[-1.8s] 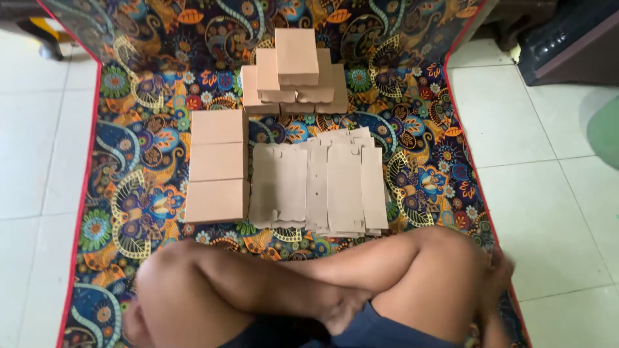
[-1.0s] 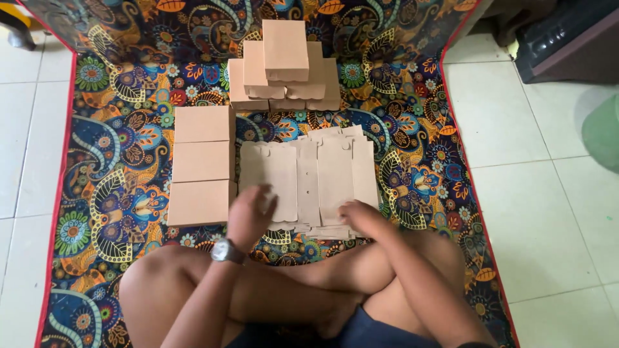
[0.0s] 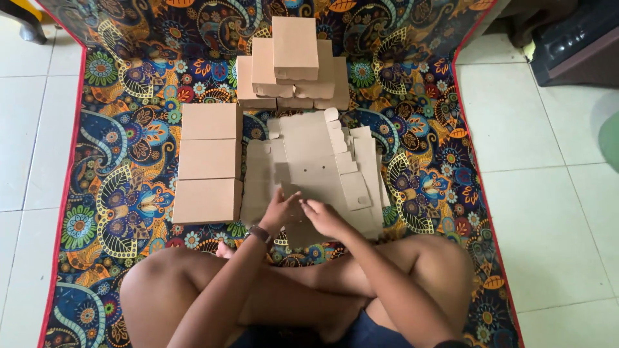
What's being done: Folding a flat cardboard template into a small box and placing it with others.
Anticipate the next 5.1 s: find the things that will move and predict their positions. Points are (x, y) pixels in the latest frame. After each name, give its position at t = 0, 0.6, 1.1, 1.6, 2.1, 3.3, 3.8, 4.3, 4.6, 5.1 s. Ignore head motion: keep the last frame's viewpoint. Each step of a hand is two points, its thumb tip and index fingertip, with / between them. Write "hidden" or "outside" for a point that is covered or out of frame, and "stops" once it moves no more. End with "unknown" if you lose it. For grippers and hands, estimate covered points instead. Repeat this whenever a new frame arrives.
left hand: (296, 191)/(289, 188) (286, 199)/(282, 191) (289, 193)/(285, 186) (311, 218)/(310, 199) (312, 218)/(311, 201) (318, 229)/(311, 200) stops
right hand: (308, 205)/(304, 200) (347, 201)/(359, 190) (327, 215)/(328, 193) (338, 208)/(330, 190) (338, 219)/(336, 216) (338, 255)/(339, 252) (333, 199)/(329, 188) (333, 199)/(330, 191) stops

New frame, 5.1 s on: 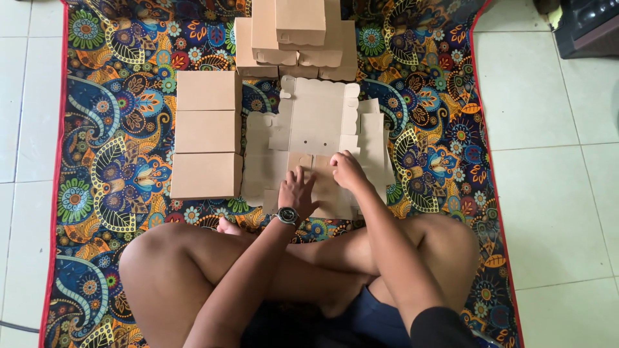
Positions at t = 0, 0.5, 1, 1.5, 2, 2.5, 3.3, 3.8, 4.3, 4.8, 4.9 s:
left hand: (318, 204)/(312, 176) (318, 205)/(312, 176) (319, 205)/(313, 177) (319, 206)/(312, 176) (321, 205)/(313, 176) (303, 187)/(300, 177) (289, 182)/(294, 178) (286, 192)/(291, 169) (296, 210)/(287, 162) (301, 161)/(290, 162) (293, 161)/(286, 173)
right hand: (335, 174)/(333, 166) (335, 171)/(334, 167) (336, 169)/(335, 169) (331, 174)/(328, 178) (342, 176)/(333, 168) (323, 205)/(316, 178) (308, 195)/(304, 171) (301, 199)/(306, 172) (302, 199)/(305, 176) (326, 165)/(328, 160) (328, 170)/(330, 168)

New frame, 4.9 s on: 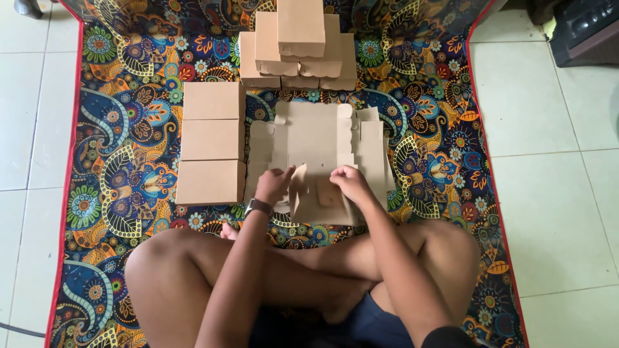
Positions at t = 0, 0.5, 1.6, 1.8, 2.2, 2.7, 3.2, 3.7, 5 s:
brown cardboard box template: (315, 164) (315, 175) (314, 194) (312, 192) (312, 189) (311, 193) (310, 186) (315, 187) (317, 187)
left hand: (295, 170)/(289, 181) (291, 175)/(288, 168) (284, 177)/(276, 174) (281, 173)/(273, 164) (290, 174)/(295, 163) (293, 175)/(293, 161) (294, 162)/(289, 140) (290, 159)/(282, 136) (303, 159)/(300, 143)
right hand: (330, 179)/(332, 176) (343, 181)/(340, 168) (349, 183)/(346, 178) (346, 176)/(349, 164) (333, 173)/(329, 165) (329, 168)/(327, 160) (328, 164)/(333, 142) (343, 153)/(346, 137) (325, 152)/(325, 143)

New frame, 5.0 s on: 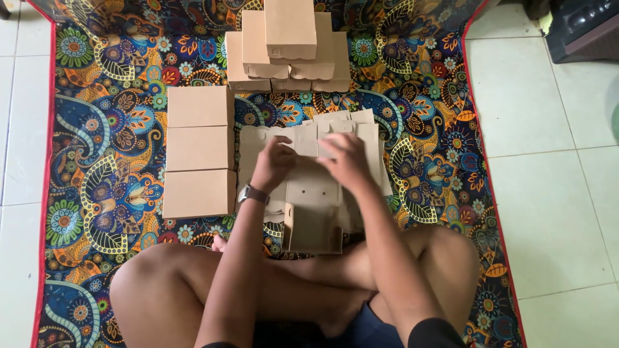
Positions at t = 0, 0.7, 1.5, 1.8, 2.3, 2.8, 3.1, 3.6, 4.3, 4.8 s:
brown cardboard box template: (312, 193) (318, 188) (315, 183) (313, 184) (310, 181) (308, 181) (308, 184) (312, 182) (319, 183) (319, 191)
left hand: (297, 164)/(294, 148) (289, 150)/(275, 132) (337, 189)/(325, 170) (345, 202)/(328, 168) (328, 185)/(306, 173) (315, 184)/(307, 163) (314, 175)/(300, 162) (330, 191)/(309, 175) (334, 202)/(317, 178) (328, 190)/(321, 182)
right hand: (320, 156)/(320, 146) (338, 146)/(343, 141) (345, 152)/(343, 148) (341, 165)/(339, 168) (322, 195)/(322, 178) (276, 173)/(291, 154) (306, 171)/(318, 160) (327, 192)/(321, 160) (348, 190)/(342, 192) (306, 167)/(312, 152)

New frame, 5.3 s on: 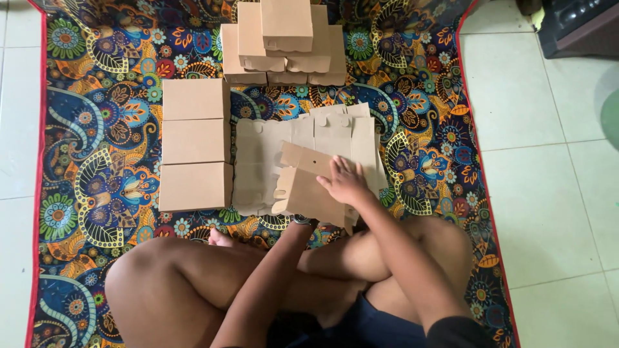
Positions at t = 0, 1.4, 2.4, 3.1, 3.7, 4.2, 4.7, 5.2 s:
brown cardboard box template: (317, 186) (314, 150) (316, 145) (321, 151) (324, 153) (328, 150) stops
left hand: (329, 192)/(318, 177) (304, 192)/(302, 190) (302, 185)/(287, 159) (290, 186)/(286, 181) (288, 187)/(285, 177) (306, 191)/(297, 178) (310, 195)/(300, 180) (310, 196)/(301, 180)
right hand: (319, 174)/(333, 160) (343, 193)/(335, 189) (331, 185)/(326, 181) (303, 209)/(305, 202) (312, 203)/(313, 207) (316, 193)/(316, 186) stops

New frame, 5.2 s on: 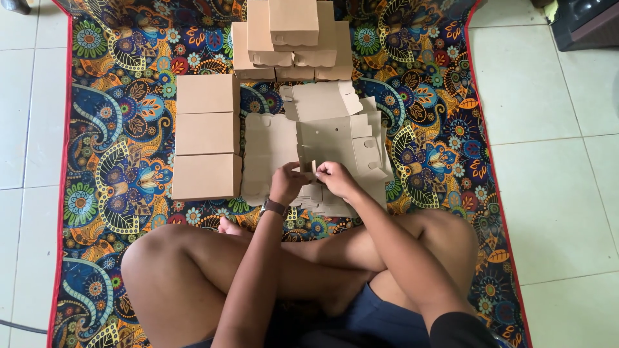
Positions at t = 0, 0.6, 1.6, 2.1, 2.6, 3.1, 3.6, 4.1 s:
brown cardboard box template: (326, 135) (326, 136) (312, 135) (302, 132) (303, 133) (304, 135) (315, 138) (339, 145)
left hand: (308, 181)/(300, 166) (308, 176)/(301, 165) (308, 163)/(291, 146) (321, 167)/(317, 160) (314, 177)/(320, 160) (313, 174)/(325, 166) (289, 151)/(256, 138) (341, 188)/(333, 146)
right hand: (317, 176)/(315, 175) (316, 174)/(310, 168) (346, 170)/(353, 154) (329, 166)/(339, 150) (327, 170)/(336, 154) (322, 177)/(320, 169) (347, 173)/(351, 146) (350, 137)/(347, 136)

